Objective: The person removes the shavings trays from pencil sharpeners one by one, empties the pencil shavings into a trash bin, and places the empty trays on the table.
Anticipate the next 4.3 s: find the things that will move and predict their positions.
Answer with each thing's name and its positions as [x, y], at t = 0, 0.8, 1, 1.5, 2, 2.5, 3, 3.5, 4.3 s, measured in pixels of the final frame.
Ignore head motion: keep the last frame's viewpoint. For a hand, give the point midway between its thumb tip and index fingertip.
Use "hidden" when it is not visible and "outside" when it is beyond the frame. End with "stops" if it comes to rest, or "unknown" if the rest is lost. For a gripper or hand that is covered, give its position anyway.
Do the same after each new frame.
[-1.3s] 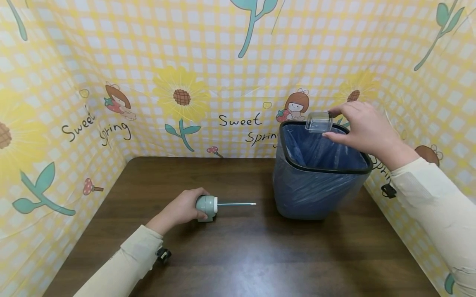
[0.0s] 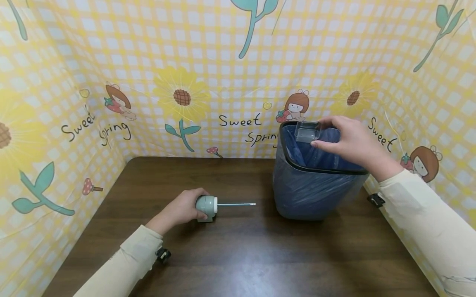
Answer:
transparent gray shavings tray: [307, 132] [298, 135] [296, 135] [292, 136] [286, 138] [278, 142] [272, 144] [269, 146] [261, 153]
right hand: [306, 135] [296, 137] [294, 138] [290, 139] [285, 140] [278, 143] [272, 145] [269, 148] [260, 154]

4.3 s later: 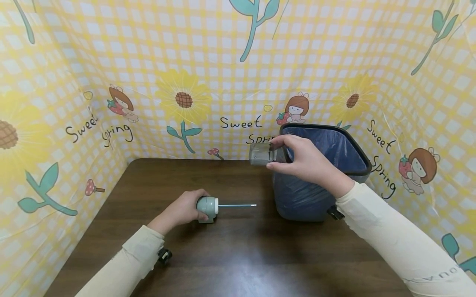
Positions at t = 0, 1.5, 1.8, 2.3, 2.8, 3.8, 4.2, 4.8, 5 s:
transparent gray shavings tray: [262, 154] [246, 166] [243, 168] [241, 171] [238, 176] [235, 187] [234, 193] [234, 199] [233, 201]
right hand: [260, 155] [246, 167] [243, 169] [241, 172] [238, 177] [234, 187] [234, 193] [232, 199] [232, 200]

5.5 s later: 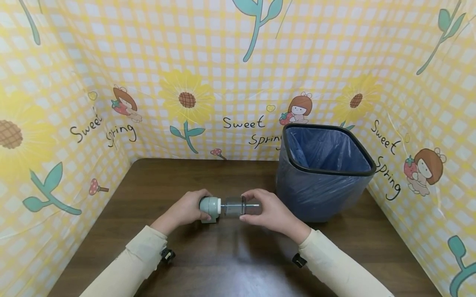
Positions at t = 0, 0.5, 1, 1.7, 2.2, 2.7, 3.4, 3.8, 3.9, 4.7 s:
transparent gray shavings tray: [234, 207] [232, 211] [232, 214] [233, 220] [233, 223] [234, 226] [235, 228] stops
right hand: [233, 207] [231, 211] [230, 214] [231, 217] [231, 220] [232, 222] [232, 225] [234, 226] stops

